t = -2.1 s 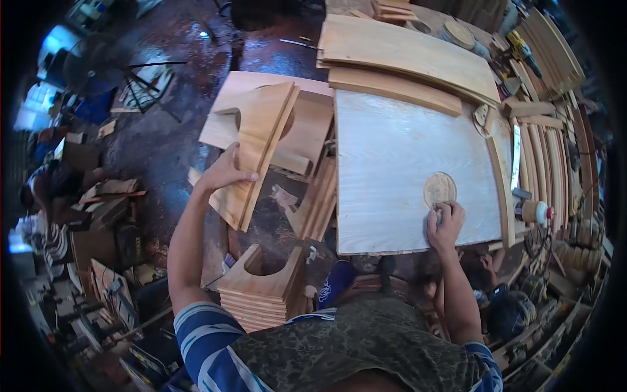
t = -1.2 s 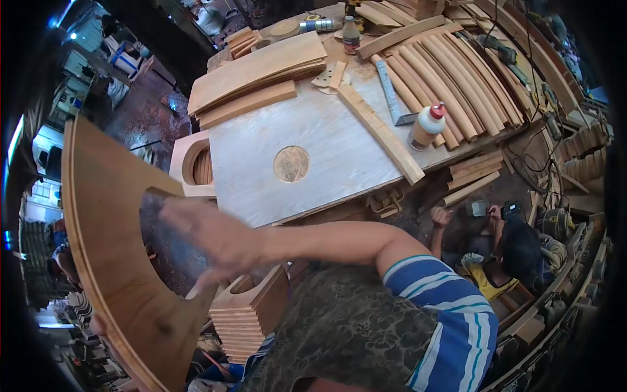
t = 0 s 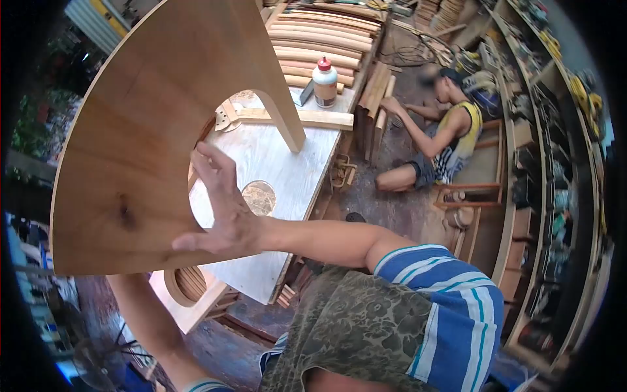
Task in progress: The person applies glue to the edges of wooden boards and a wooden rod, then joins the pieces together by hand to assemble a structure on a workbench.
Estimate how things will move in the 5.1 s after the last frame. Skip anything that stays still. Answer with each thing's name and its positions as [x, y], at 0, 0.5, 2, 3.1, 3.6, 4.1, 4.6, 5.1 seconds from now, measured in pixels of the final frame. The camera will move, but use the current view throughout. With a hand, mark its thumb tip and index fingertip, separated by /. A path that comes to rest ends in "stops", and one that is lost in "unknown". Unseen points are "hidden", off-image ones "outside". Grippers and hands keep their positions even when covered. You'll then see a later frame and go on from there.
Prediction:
arched wooden panel with grooved edge: [152, 122] [160, 126] [135, 148] [161, 83] [162, 79] [147, 114] [148, 110] [162, 114]
bunch of short wooden strips: hidden hidden [130, 151] [265, 289] [298, 173] [299, 174] [295, 164] [295, 164]
right hand: [181, 248]/[194, 160] [205, 270]/[193, 213] [175, 240]/[192, 185] [188, 245]/[180, 195] [190, 248]/[179, 201] [189, 247]/[179, 199] [191, 245]/[180, 201] [199, 248]/[181, 207]

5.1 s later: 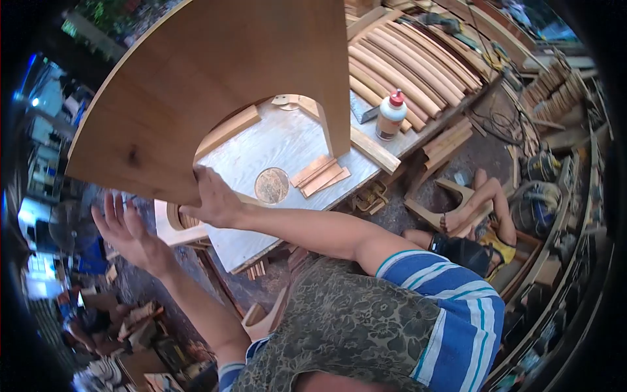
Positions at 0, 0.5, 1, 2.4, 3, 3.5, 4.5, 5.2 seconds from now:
arched wooden panel with grooved edge: [211, 78] [217, 71] [212, 68] [239, 178] [127, 272] [119, 264] [123, 269] [156, 271]
wood glue bottle with red cap: [391, 116] [391, 116] [390, 116] [581, 104] hidden hidden hidden hidden
left hand: [127, 209]/[101, 205] [115, 178]/[97, 175] [88, 167]/[90, 152] [160, 276]/[117, 243] [154, 287]/[104, 259] [138, 281]/[97, 251] [146, 290]/[103, 258] [179, 296]/[120, 261]
right hand: [187, 208]/[191, 168] [372, 166]/[374, 153] [383, 138]/[402, 113] unknown

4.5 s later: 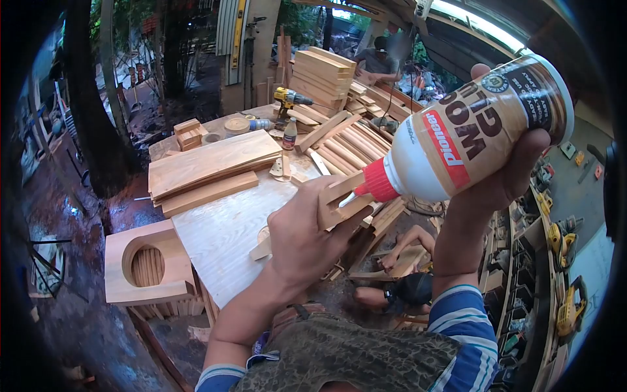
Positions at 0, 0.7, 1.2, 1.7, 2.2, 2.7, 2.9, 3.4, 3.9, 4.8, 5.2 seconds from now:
arched wooden panel with grooved edge: [341, 199] [379, 194] [394, 189] [403, 185] [400, 189] [384, 187] [380, 182] [372, 178] [328, 158] [231, 172] [302, 157]
wood glue bottle with red cap: [470, 132] [479, 123] [485, 122] [488, 120] [491, 119] [489, 119] [488, 116] [467, 114] [453, 132] [313, 160] [319, 161]
left hand: [366, 212]/[342, 178] [366, 230]/[340, 192] [366, 240]/[333, 201] [377, 223]/[353, 198] [369, 230]/[346, 201] [369, 227]/[340, 189] [368, 218]/[337, 182] [366, 210]/[335, 174] [274, 188]/[236, 164] [168, 221]/[136, 208] [190, 241]/[159, 230]
right hand: [549, 139]/[513, 72] [517, 116]/[499, 90] [504, 110]/[498, 101] [506, 109]/[501, 101] [505, 110]/[503, 101] [515, 113]/[509, 93] [506, 109]/[508, 94] [500, 99]/[483, 81] [468, 140]/[456, 122] [324, 170]/[310, 166] [368, 173]/[352, 159]

